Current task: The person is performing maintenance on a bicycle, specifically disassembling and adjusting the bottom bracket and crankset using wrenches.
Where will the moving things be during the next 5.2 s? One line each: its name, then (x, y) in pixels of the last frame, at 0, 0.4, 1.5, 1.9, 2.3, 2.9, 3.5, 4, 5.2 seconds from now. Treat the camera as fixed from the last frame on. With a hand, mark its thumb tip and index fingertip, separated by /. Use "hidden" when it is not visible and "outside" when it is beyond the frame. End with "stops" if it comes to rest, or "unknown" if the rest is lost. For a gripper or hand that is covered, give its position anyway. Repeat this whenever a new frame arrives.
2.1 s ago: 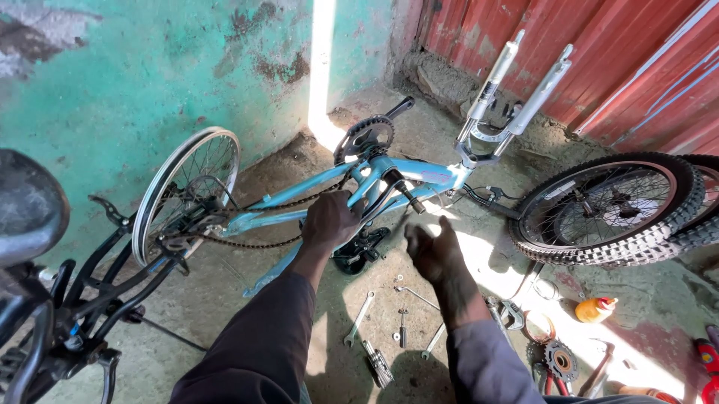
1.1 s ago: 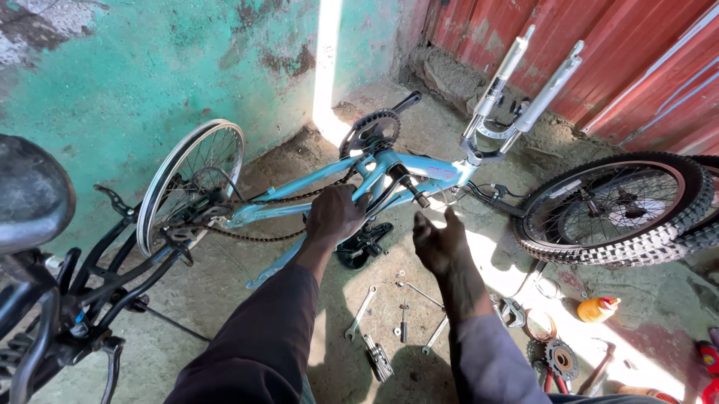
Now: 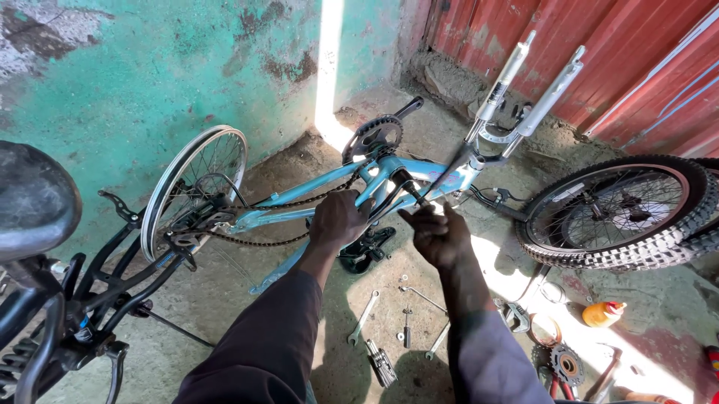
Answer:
crank puller tool with black handle: (420, 198) (418, 195) (421, 201) (418, 202) (419, 196) (419, 199) (416, 200) (417, 194) (424, 182)
right hand: (445, 201)/(428, 207) (444, 219)/(430, 226) (408, 198)/(420, 196) (448, 210)/(417, 220) (448, 212)/(446, 217) (442, 201)/(399, 222) (412, 197)/(427, 202) (415, 183)/(423, 183) (486, 184)/(418, 174)

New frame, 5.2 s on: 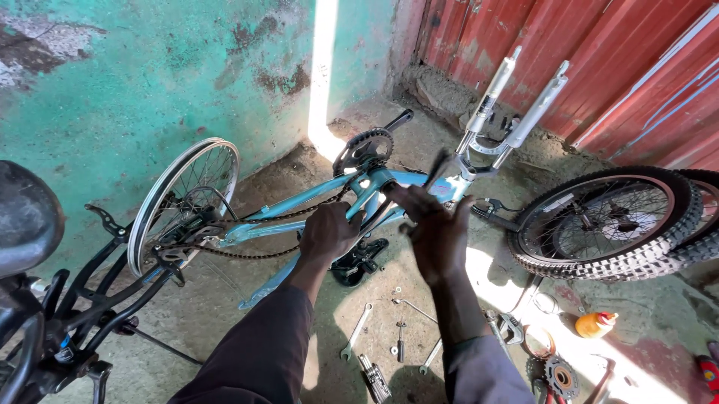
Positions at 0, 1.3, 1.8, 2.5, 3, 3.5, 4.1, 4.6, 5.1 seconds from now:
crank puller tool with black handle: (418, 196) (399, 202) (411, 206) (414, 211) (405, 212) (406, 208) stops
left hand: (359, 212)/(346, 221) (364, 212)/(346, 223) (360, 212)/(346, 221) (363, 208)/(345, 211) (363, 206)/(342, 213) (371, 214)/(344, 219) (374, 223)/(349, 221) stops
right hand: (479, 198)/(412, 188) (419, 193)/(402, 191) (424, 195)/(418, 194) (414, 214)/(418, 208) (398, 218)/(377, 234) (397, 214)/(378, 233) (389, 211)/(382, 221) (398, 213)/(390, 221) (419, 203)/(428, 196)

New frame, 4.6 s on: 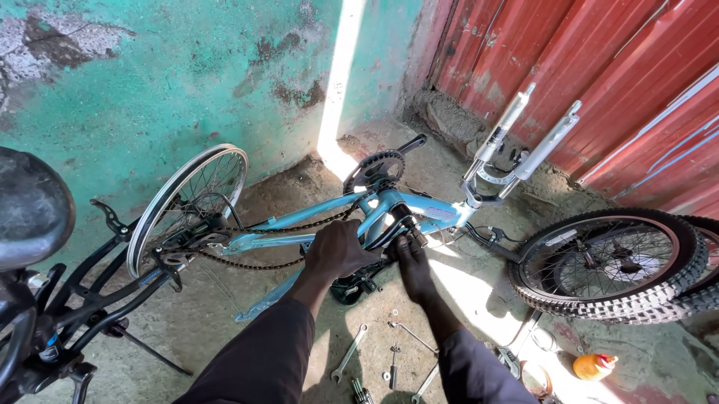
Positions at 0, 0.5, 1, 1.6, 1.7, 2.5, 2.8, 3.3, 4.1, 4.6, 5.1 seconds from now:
crank puller tool with black handle: (415, 232) (417, 231) (426, 220) (420, 229) (422, 232) (417, 237) (409, 238) (412, 235) (421, 226) (426, 228) (413, 233)
left hand: (378, 245)/(354, 240) (381, 248)/(357, 241) (380, 248)/(357, 237) (381, 251)/(358, 231) (383, 252)/(358, 232) (380, 246)/(356, 234) (384, 242)/(350, 240) (374, 227)/(351, 234) stops
right hand: (404, 237)/(395, 244) (427, 230)/(437, 223) (432, 224)/(432, 224) (432, 210)/(440, 213) (430, 214)/(443, 214) (427, 238)/(435, 225) (407, 247)/(393, 252) (378, 258)/(374, 263) (495, 152)/(505, 146) (445, 188)/(470, 173) (397, 258)/(372, 271)

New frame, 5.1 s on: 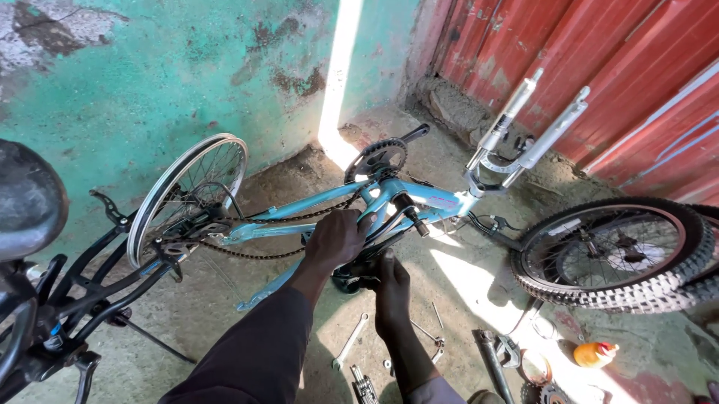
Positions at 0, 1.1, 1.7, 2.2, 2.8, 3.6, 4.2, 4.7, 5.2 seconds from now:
left hand: (370, 216)/(353, 227) (384, 231)/(357, 234) (372, 242)/(356, 233) (374, 246)/(362, 232) (368, 208)/(361, 236) (376, 222)/(367, 234) (374, 212)/(361, 236) (368, 211)/(362, 237) (369, 212)/(361, 237)
right hand: (395, 251)/(370, 264) (384, 241)/(392, 240) (411, 228)/(412, 221) (437, 196)/(440, 190) (389, 235)/(387, 218) (408, 216)/(414, 200) (400, 252)/(388, 255) (452, 187)/(422, 194) (423, 205)/(421, 218)

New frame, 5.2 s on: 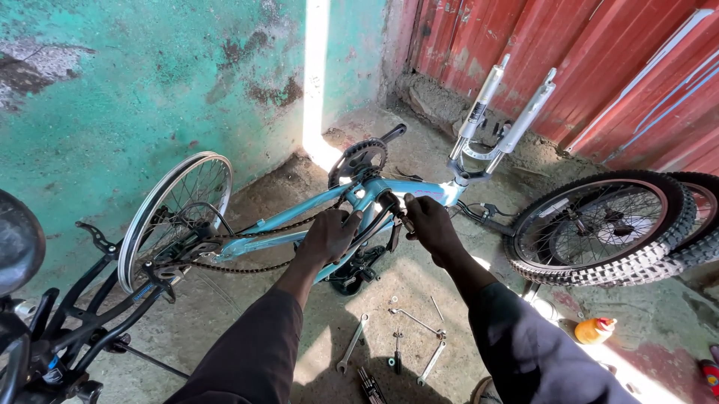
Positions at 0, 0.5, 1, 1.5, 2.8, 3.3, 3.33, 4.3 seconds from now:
crank puller tool with black handle: (402, 222) (401, 221) (400, 221) (400, 220) (455, 243) (423, 289) (422, 289) (436, 273)
black crank arm: (371, 227) (371, 226) (369, 227) (372, 225) (432, 275) (412, 331) (411, 331) (408, 315)
left hand: (352, 211)/(348, 236) (356, 215)/(346, 229) (362, 218)/(346, 231) (370, 230)/(350, 230) (450, 229)/(448, 234) (421, 261)/(420, 270) (420, 264)/(420, 271) (405, 247)/(418, 263)
right hand: (403, 199)/(405, 212) (401, 202)/(405, 223) (398, 232)/(413, 231) (395, 209)/(403, 215) (466, 222)/(456, 258) (431, 276)/(433, 265) (429, 279)/(432, 265) (436, 286)/(440, 270)

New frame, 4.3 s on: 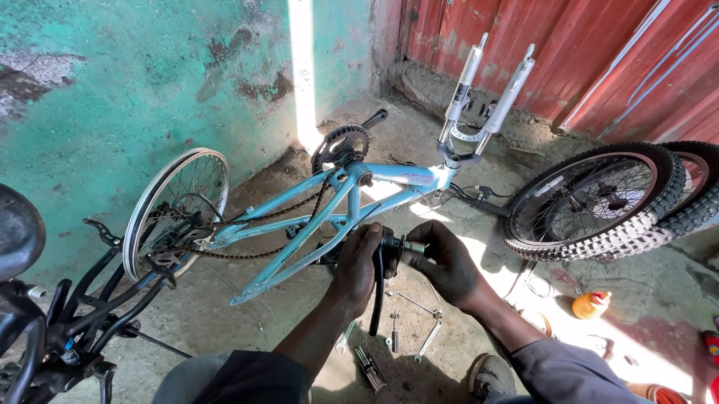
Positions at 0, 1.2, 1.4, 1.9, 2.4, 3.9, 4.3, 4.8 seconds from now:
crank puller tool with black handle: (402, 246) (393, 250) (398, 245) (396, 245) (401, 258) (386, 252) (384, 251) (396, 236)
black crank arm: (379, 286) (406, 273) (411, 272) (410, 258) (414, 268) (399, 261) (414, 257) (419, 272)
left hand: (373, 223)/(388, 238) (379, 245)/(387, 227) (392, 253)/(394, 229) (400, 245)/(398, 238) (391, 237)/(409, 251) (380, 233)/(398, 230) (374, 226)/(383, 224) (387, 230)/(390, 235)
right hand: (402, 257)/(407, 242) (395, 262)/(403, 259) (404, 261)/(407, 258) (407, 246)/(401, 254) (408, 250)/(416, 225) (394, 280)/(404, 285) (403, 265)/(415, 278) (417, 241)/(420, 259)

